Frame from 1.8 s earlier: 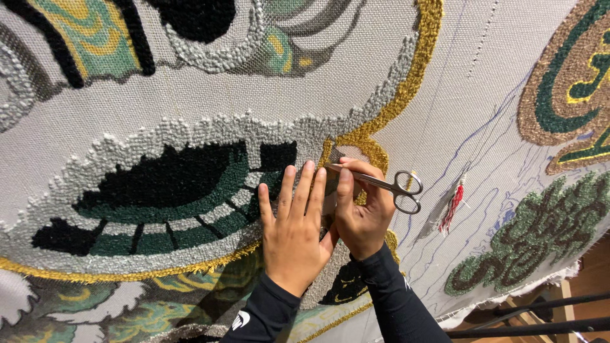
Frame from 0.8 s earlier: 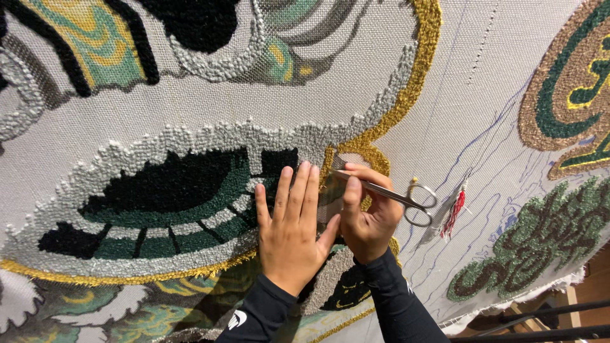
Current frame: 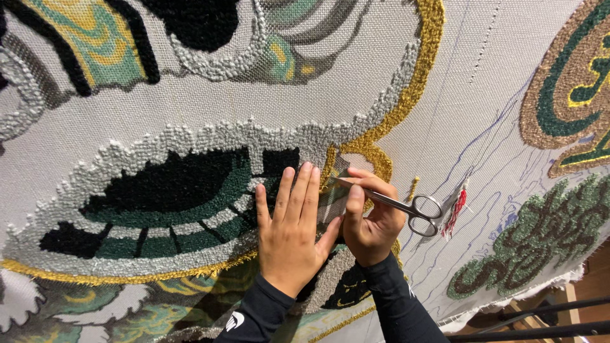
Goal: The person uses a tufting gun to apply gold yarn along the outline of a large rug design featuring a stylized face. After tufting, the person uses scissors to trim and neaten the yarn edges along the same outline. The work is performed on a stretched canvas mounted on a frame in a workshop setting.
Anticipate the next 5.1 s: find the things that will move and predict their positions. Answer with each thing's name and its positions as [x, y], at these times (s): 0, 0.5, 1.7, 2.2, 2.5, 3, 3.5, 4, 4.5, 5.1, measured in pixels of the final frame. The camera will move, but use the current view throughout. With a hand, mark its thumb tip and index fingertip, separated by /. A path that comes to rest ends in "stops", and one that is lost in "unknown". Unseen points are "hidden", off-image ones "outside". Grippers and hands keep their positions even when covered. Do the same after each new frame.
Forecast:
small silver scissors: [397, 205] [393, 203] [394, 203] [395, 201] [382, 196] [395, 204] [397, 205] [388, 207] stops
left hand: [338, 219]/[314, 171] [337, 224]/[322, 179] [340, 224]/[324, 179] [339, 225]/[325, 180] [336, 230]/[322, 179] [337, 223]/[312, 174] [337, 223]/[312, 175] [335, 229]/[314, 180] stops
right hand: [355, 190]/[360, 180] [353, 189]/[356, 178] [353, 187]/[355, 176] [356, 188]/[358, 177] [346, 184]/[348, 174] [353, 186]/[357, 176] [354, 189]/[358, 179] [347, 192]/[350, 182] stops

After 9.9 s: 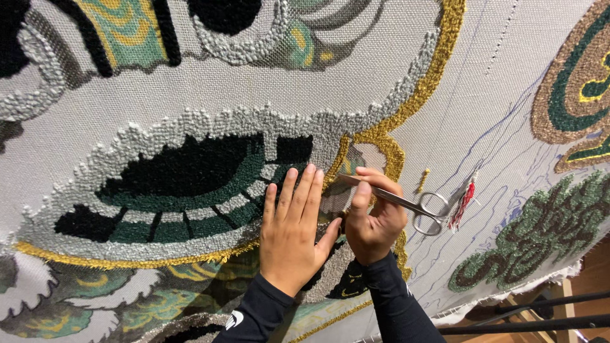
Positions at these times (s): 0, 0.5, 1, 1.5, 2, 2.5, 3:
small silver scissors: [403, 203] [393, 201] [396, 200] [398, 207] [394, 208] stops

